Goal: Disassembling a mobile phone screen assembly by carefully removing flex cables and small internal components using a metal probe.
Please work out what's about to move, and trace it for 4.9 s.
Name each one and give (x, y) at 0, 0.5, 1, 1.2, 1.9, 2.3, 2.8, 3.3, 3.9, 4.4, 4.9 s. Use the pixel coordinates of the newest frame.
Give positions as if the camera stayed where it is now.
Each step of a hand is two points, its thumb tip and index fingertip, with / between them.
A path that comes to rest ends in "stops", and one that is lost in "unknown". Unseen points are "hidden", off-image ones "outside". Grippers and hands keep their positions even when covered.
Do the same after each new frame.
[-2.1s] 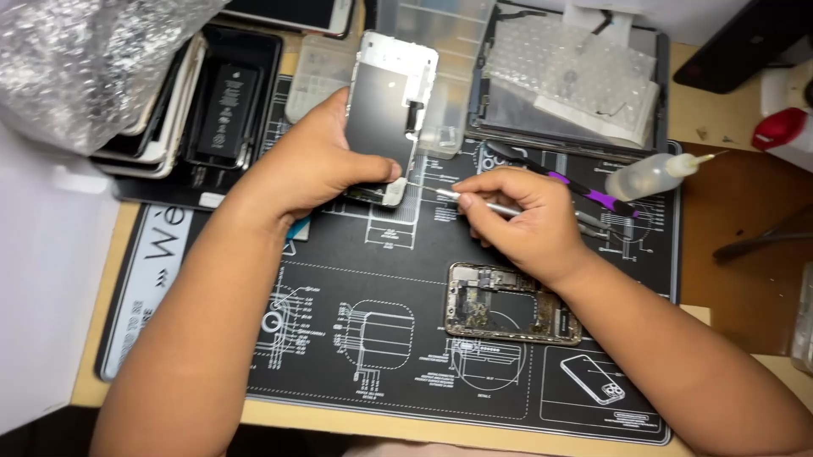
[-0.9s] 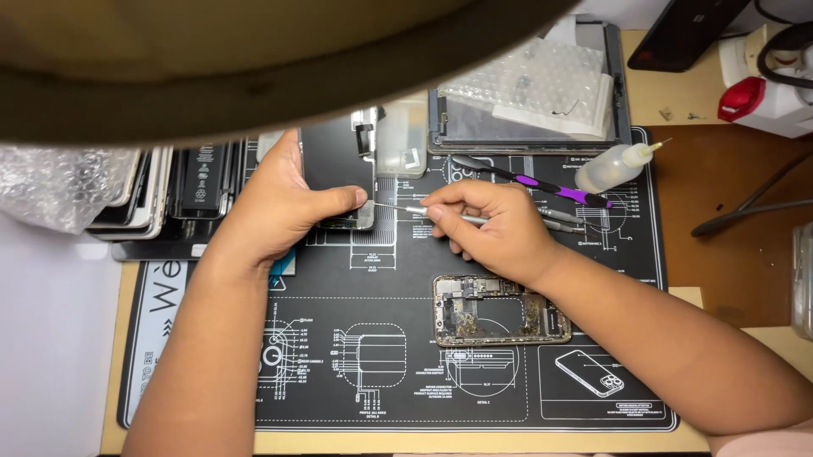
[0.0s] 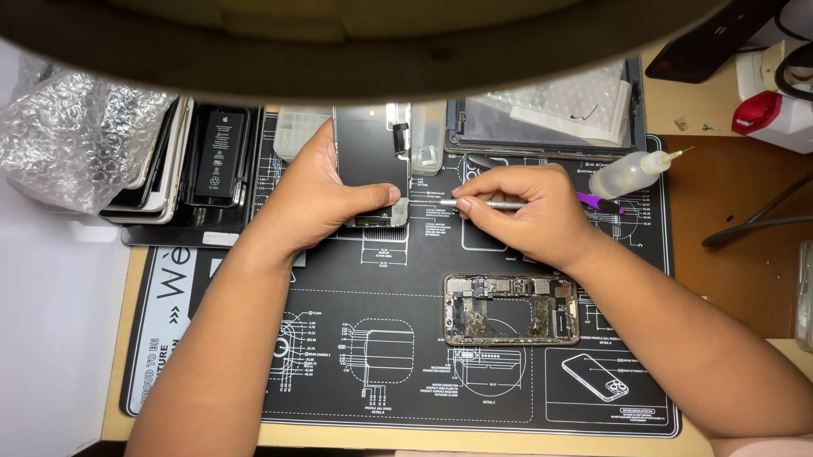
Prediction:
phone screen assembly: (372, 152) (376, 152) (380, 146) (379, 145) (358, 134) (379, 141) (396, 146) (434, 145) (461, 148) (459, 151) (449, 159)
silver precision screwdriver: (489, 204) (491, 205) (493, 199) (490, 200) (486, 200) (488, 196) (491, 194) (522, 164) (554, 145) (554, 152) (546, 154)
left hand: (398, 192)/(385, 129) (403, 192)/(387, 132) (406, 187)/(389, 129) (402, 186)/(385, 133) (369, 163)/(352, 112) (386, 167)/(399, 156) (417, 180)/(412, 178) (428, 179)/(430, 172) (387, 162)/(384, 164) (371, 202)/(371, 199) (361, 206)/(367, 205)
right hand: (462, 204)/(457, 196) (460, 214)/(460, 198) (466, 210)/(463, 188) (466, 205)/(460, 193) (462, 197)/(459, 192) (472, 191)/(465, 183) (473, 191)/(466, 180) (473, 187)/(515, 206) (491, 179)/(534, 189) (492, 181)/(536, 192) (495, 179)/(533, 196)

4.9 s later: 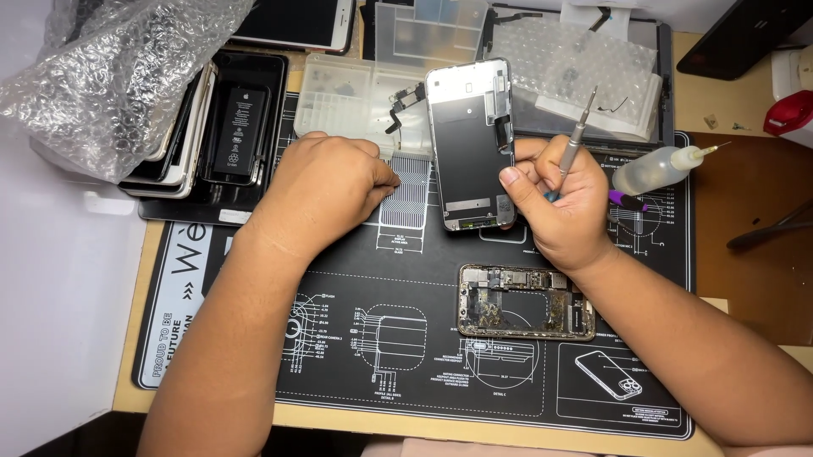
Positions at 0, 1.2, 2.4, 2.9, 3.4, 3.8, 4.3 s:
phone screen assembly: (471, 146) (403, 128) (402, 145) stops
silver precision screwdriver: (573, 145) (505, 186) stops
left hand: (379, 190)/(385, 190) (426, 152)/(409, 97) (422, 162)/(416, 107) stops
right hand: (518, 169)/(556, 188) (512, 192)/(497, 206) (498, 188)/(493, 174) (494, 189)/(492, 175) (496, 189)/(491, 177) (496, 187)/(493, 176) (491, 189)/(486, 175)

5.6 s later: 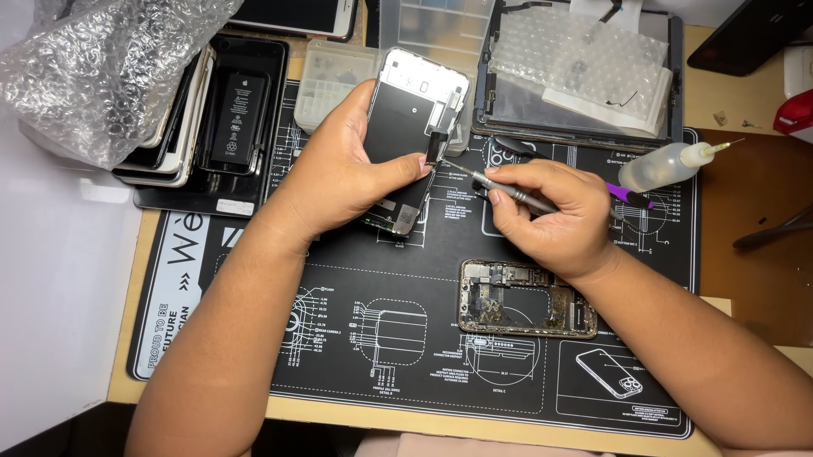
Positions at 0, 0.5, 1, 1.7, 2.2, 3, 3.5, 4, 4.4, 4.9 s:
phone screen assembly: (409, 141) (411, 143) (415, 146) (416, 144) (410, 142) (407, 141) (407, 141) (404, 137) (424, 140) (444, 148)
left hand: (426, 160)/(424, 99) (430, 161)/(428, 103) (433, 163)/(431, 104) (433, 161)/(432, 101) (429, 162)/(427, 98) (425, 158)/(425, 104) (424, 157)/(424, 106) (424, 154)/(420, 97) (408, 151)/(384, 50) (451, 168)/(453, 147)

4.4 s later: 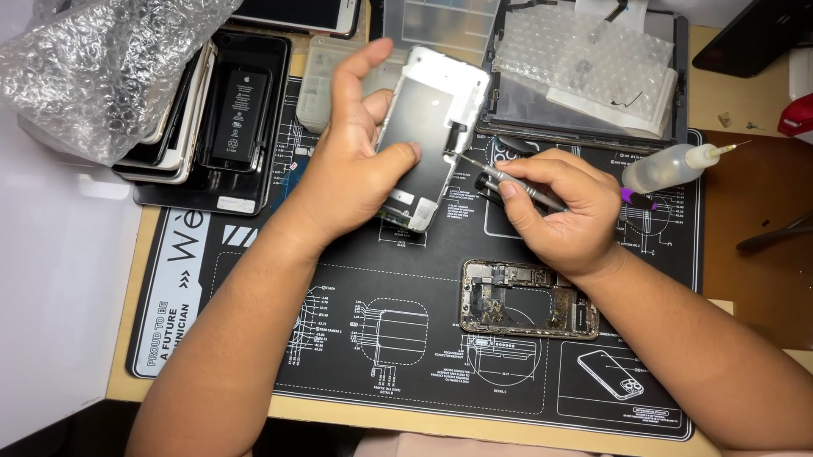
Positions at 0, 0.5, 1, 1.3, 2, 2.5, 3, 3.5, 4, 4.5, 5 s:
phone screen assembly: (428, 138) (448, 146) (453, 129) (480, 134) (497, 125) (486, 133) (488, 131) (497, 131) (507, 134) (439, 124) (417, 149)
silver precision screwdriver: (521, 187) (515, 183) (549, 169) (573, 154) (597, 143) (585, 145) (587, 146) (594, 152) (602, 162) (586, 187) (543, 164)
left hand: (412, 149)/(389, 47) (455, 166)/(457, 146) (440, 126)/(441, 128) (464, 144)/(460, 145) (359, 171)/(360, 181) (363, 180)/(368, 187) (382, 142)/(382, 143) (458, 123)/(448, 109) (475, 143)/(461, 109) (429, 132)/(400, 83) (416, 130)/(386, 78)
right hand: (505, 179)/(504, 169) (503, 178)/(502, 169) (525, 182)/(536, 189) (503, 186)/(549, 186) (534, 165)/(572, 176) (525, 168)/(561, 182) (526, 165)/(566, 181) (526, 175)/(569, 188) (540, 172)/(580, 194) (530, 182)/(574, 207) (543, 162)/(532, 144)

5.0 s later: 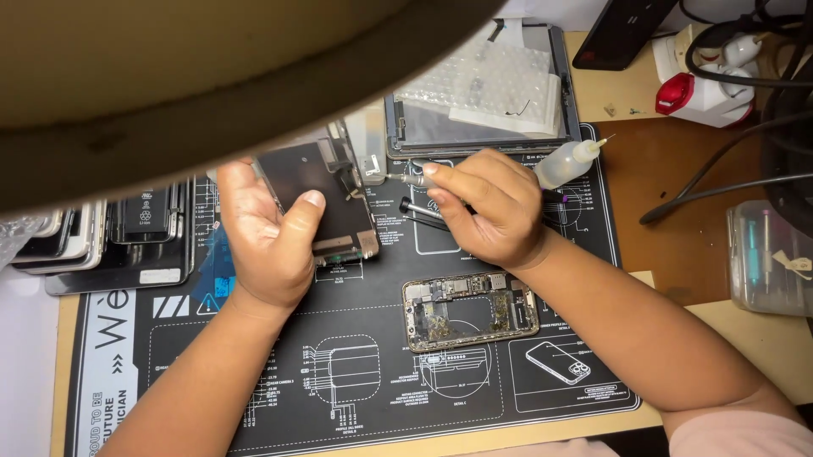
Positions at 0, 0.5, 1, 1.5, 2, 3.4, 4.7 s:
phone screen assembly: (315, 193) (326, 204) (337, 225) (337, 229) (336, 230) (330, 226) (324, 222)
silver precision screwdriver: (438, 184) (437, 165) (440, 166) (441, 174) (439, 176) (441, 184) (431, 175)
left hand: (310, 175)/(269, 133) (334, 188)/(315, 147) (348, 206)/(331, 185) (354, 196)/(355, 160) (355, 197)/(353, 162) (355, 190)/(357, 166) (345, 186)/(349, 164)
right hand: (439, 182)/(424, 168) (451, 161)/(440, 153) (455, 164)/(443, 155) (456, 174)/(441, 161) (455, 178)/(440, 159) (435, 177)/(436, 181) (429, 177)/(434, 157)

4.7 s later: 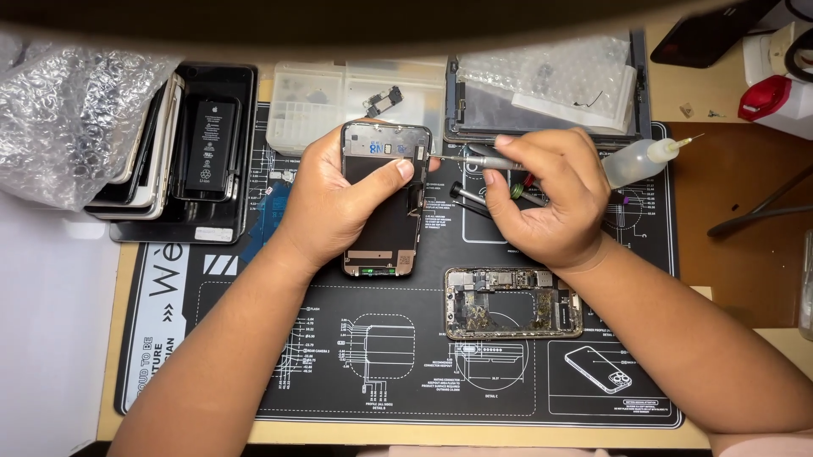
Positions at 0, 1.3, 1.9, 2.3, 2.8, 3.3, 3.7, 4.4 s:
phone screen assembly: (384, 199) (386, 200) (388, 200) (389, 201) (425, 202) (425, 205) (433, 188) (453, 170)
silver precision screwdriver: (497, 163) (497, 161) (498, 162) (498, 162) (490, 169) (492, 169) (537, 177) (559, 139)
left hand: (410, 165)/(415, 143) (411, 163)/(414, 143) (411, 164)/(414, 146) (398, 163)/(396, 126) (428, 174)/(432, 132) (429, 169)/(429, 165) (423, 159)/(420, 156) (352, 123)/(358, 111)
right hand: (493, 164)/(503, 143) (493, 159)/(497, 151) (493, 158)/(494, 150) (499, 161)/(498, 150) (496, 163)/(494, 160) (487, 161)/(485, 162) (496, 220)/(529, 195) (482, 184)/(532, 176)

